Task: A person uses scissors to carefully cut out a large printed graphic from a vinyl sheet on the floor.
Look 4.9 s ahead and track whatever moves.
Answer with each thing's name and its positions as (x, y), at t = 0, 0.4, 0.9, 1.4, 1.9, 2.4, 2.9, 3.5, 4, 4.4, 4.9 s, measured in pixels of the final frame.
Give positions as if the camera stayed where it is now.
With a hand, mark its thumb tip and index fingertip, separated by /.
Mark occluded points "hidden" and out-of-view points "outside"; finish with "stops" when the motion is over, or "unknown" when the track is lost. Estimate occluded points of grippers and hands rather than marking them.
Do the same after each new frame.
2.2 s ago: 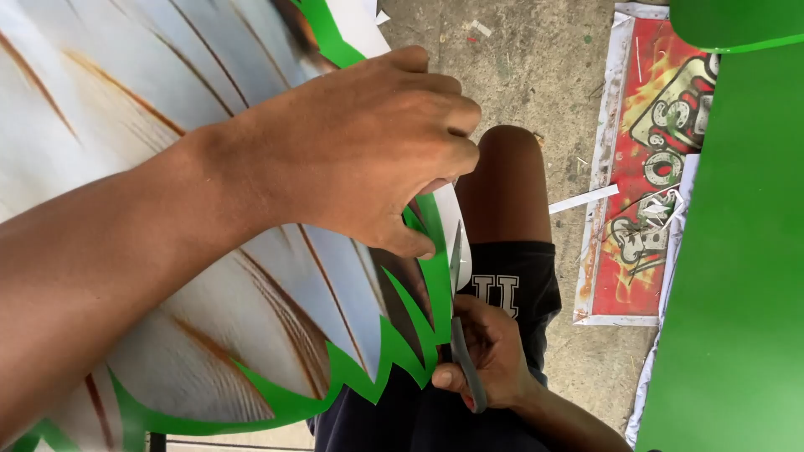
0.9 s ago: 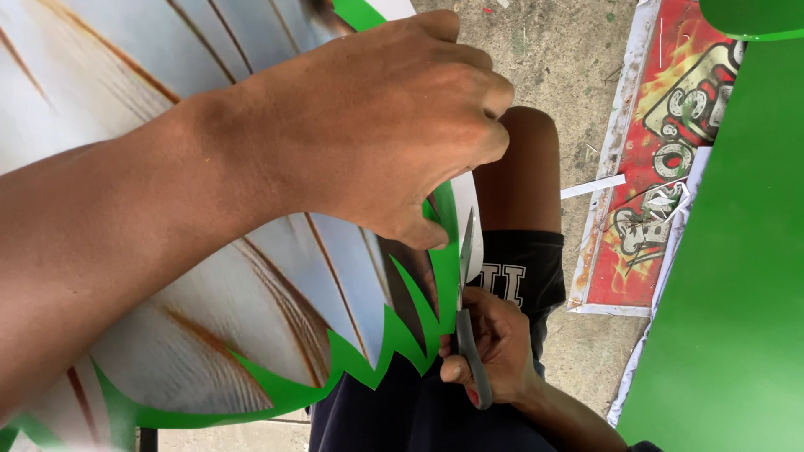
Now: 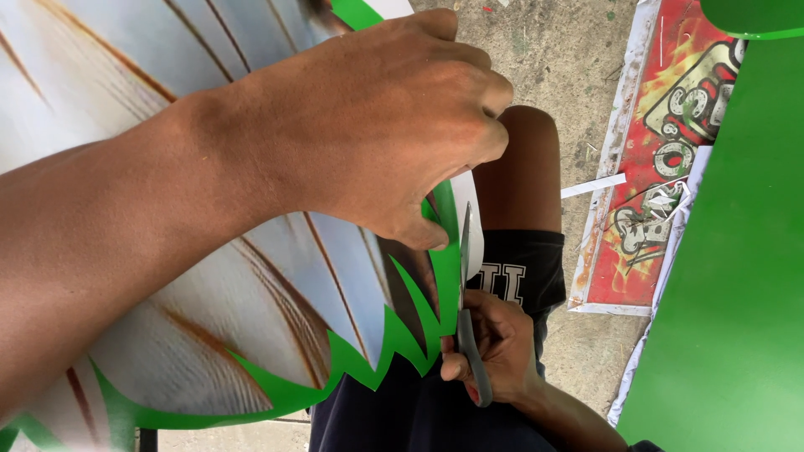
gray-handled scissors: (464, 309) (463, 308) (464, 306) (466, 307) (468, 306) (467, 293) (468, 273) stops
left hand: (439, 252)/(429, 164) (431, 243)/(421, 166) (429, 239)/(419, 162) (430, 237)/(415, 159) (426, 233)/(417, 162) (427, 246)/(427, 163) (432, 249)/(511, 110) (427, 264)/(512, 108) (429, 256)/(511, 108) (427, 261)/(516, 109) (420, 254)/(511, 111)
right hand: (446, 369)/(444, 304) (445, 372)/(444, 305) (444, 365)/(446, 304) (446, 366)/(453, 303) (447, 368)/(456, 304) (456, 364)/(442, 311) (459, 342)/(442, 289) (455, 338)/(444, 286) (456, 336)/(453, 282) stops

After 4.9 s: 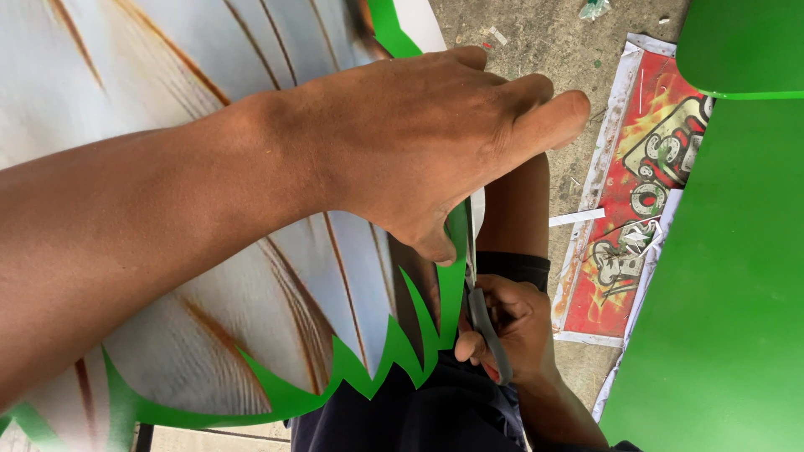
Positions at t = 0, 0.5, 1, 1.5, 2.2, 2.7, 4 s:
gray-handled scissors: (475, 288) (476, 286) (472, 280) (460, 293) (460, 311) (446, 305) (444, 302)
vinyl sheet with green-outlined feather graphic: (261, 249) (261, 250) (252, 245) (214, 160) (243, 225) (213, 243) (207, 245)
left hand: (431, 268)/(535, 143) (431, 268)/(538, 141) (436, 271)/(545, 140) (450, 51)/(394, 24) (431, 274)/(454, 133) (404, 279)/(433, 126) (405, 271)/(429, 130)
right hand: (457, 347)/(453, 294) (450, 342)/(457, 293) (447, 337)/(457, 289) (433, 342)/(441, 310) (464, 379)/(423, 310) (436, 366)/(423, 315) (426, 360)/(425, 305)

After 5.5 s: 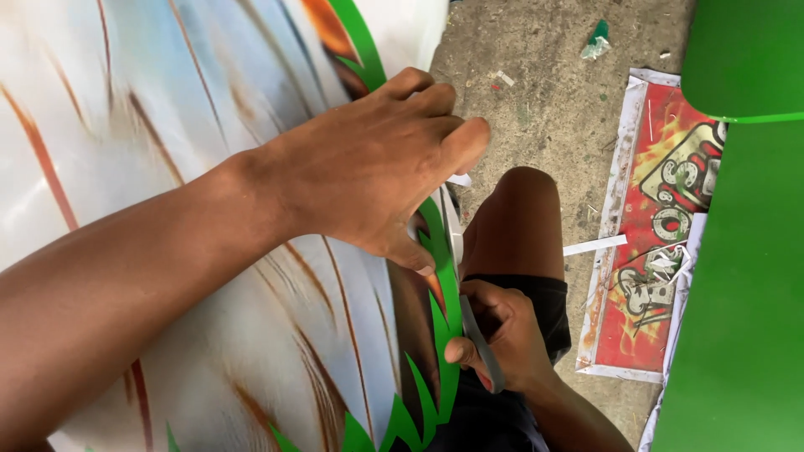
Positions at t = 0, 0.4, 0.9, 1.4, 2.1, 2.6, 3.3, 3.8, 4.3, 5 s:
gray-handled scissors: (464, 296) (463, 299) (463, 295) (443, 317) (446, 343) (442, 342) (449, 340) stops
vinyl sheet with green-outlined feather graphic: (239, 276) (234, 283) (240, 277) (203, 261) (180, 206) (200, 204) (203, 212) stops
left hand: (425, 292)/(451, 164) (424, 299)/(447, 166) (424, 291)/(450, 168) (426, 176)/(421, 153) (426, 227)/(413, 217) (393, 198)/(409, 207) (403, 194)/(403, 209) stops
right hand: (449, 351)/(444, 311) (446, 349)/(445, 314) (438, 345)/(450, 310) (418, 364)/(440, 346) (458, 410)/(440, 362) (450, 404)/(449, 363) (452, 404)/(447, 357) (457, 406)/(441, 360) (452, 409)/(440, 365) (452, 408)/(446, 357)

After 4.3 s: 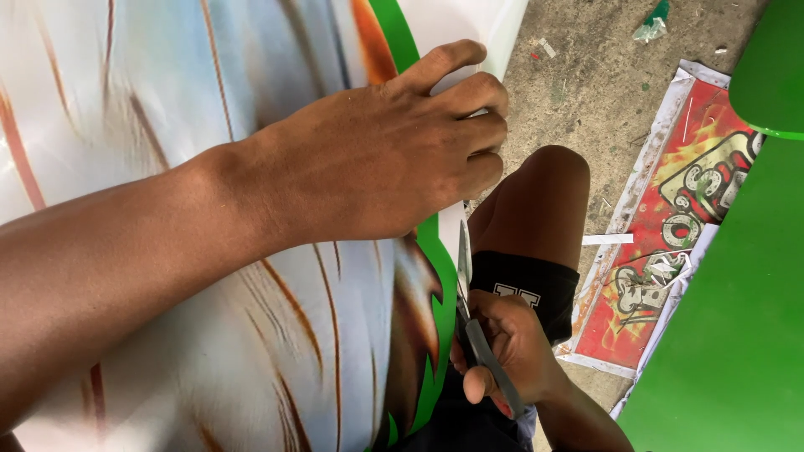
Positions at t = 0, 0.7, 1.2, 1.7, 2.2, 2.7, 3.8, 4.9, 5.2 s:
gray-handled scissors: (470, 320) (473, 319) (475, 316) (478, 313) (480, 310) (480, 307) (466, 302) (465, 280) (461, 274)
vinyl sheet with green-outlined feather graphic: (232, 132) (228, 139) (226, 135) (223, 139) (218, 136) (213, 141) (108, 101) (191, 107) (205, 116)
left hand: (454, 144)/(450, 167) (458, 145)/(449, 165) (455, 155)/(459, 165) (461, 158)/(456, 165) (464, 158)/(456, 164) (459, 164)/(452, 169) (402, 164)/(503, 138) (446, 386)/(433, 391) (445, 383)/(431, 390)
right hand: (478, 393)/(457, 341) (473, 390)/(462, 333) (470, 385)/(462, 328) (469, 378)/(467, 325) (470, 374)/(470, 322) (471, 371)/(482, 330) (498, 375)/(431, 314) (467, 338)/(455, 304) (458, 326)/(430, 287)

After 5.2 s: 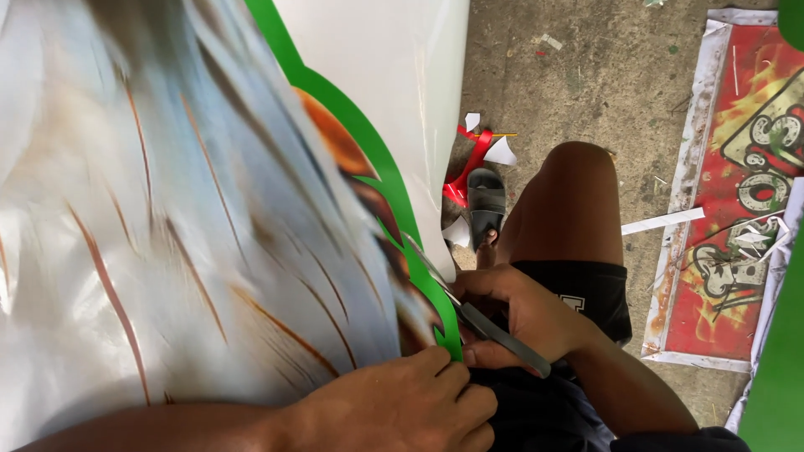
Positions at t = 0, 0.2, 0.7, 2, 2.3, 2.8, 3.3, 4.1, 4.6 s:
gray-handled scissors: (464, 308) (460, 309) (458, 306) (439, 300) (438, 301) (436, 297) (436, 293) (445, 306) (445, 304)
right hand: (462, 360)/(441, 323) (456, 361)/(437, 325) (453, 358)/(435, 317) (439, 341)/(436, 329) (439, 337)/(440, 333) (438, 337)/(430, 331) (431, 342)/(430, 332) (435, 331)/(445, 334) (431, 333)/(452, 334)

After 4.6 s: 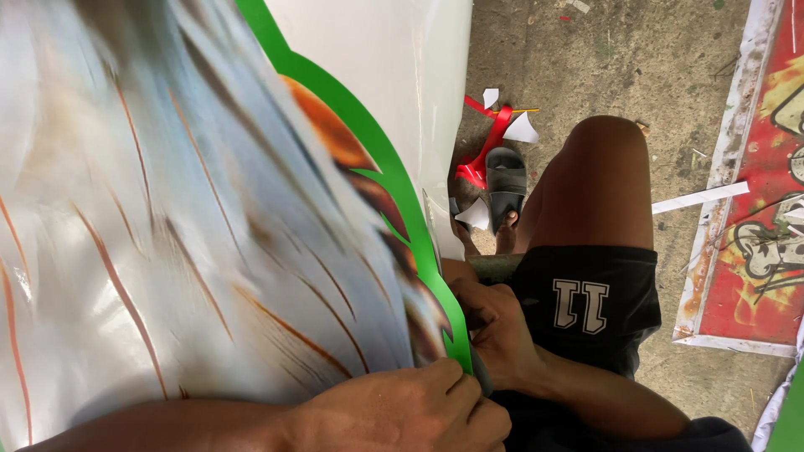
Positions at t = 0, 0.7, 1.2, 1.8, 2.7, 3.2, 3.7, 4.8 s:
gray-handled scissors: (456, 299) (457, 300) (454, 294) (458, 319) (456, 311) (456, 307) (442, 278) (438, 273)
vinyl sheet with green-outlined feather graphic: (231, 220) (227, 222) (226, 222) (229, 215) (229, 217) (228, 216) (199, 185) (203, 181)
left hand: (482, 411)/(466, 423) (483, 415)/(468, 421) (483, 417)/(463, 420) (481, 412)/(463, 421) (476, 408)/(462, 423) (469, 404)/(460, 421) (465, 399)/(463, 413) (463, 399)/(458, 418)
right hand: (442, 329)/(463, 331) (434, 330)/(444, 326) (427, 301)/(438, 317) (434, 328)/(451, 333) (438, 337)/(457, 332) (422, 338)/(453, 329) (423, 283)/(427, 280) (425, 261)/(467, 284)

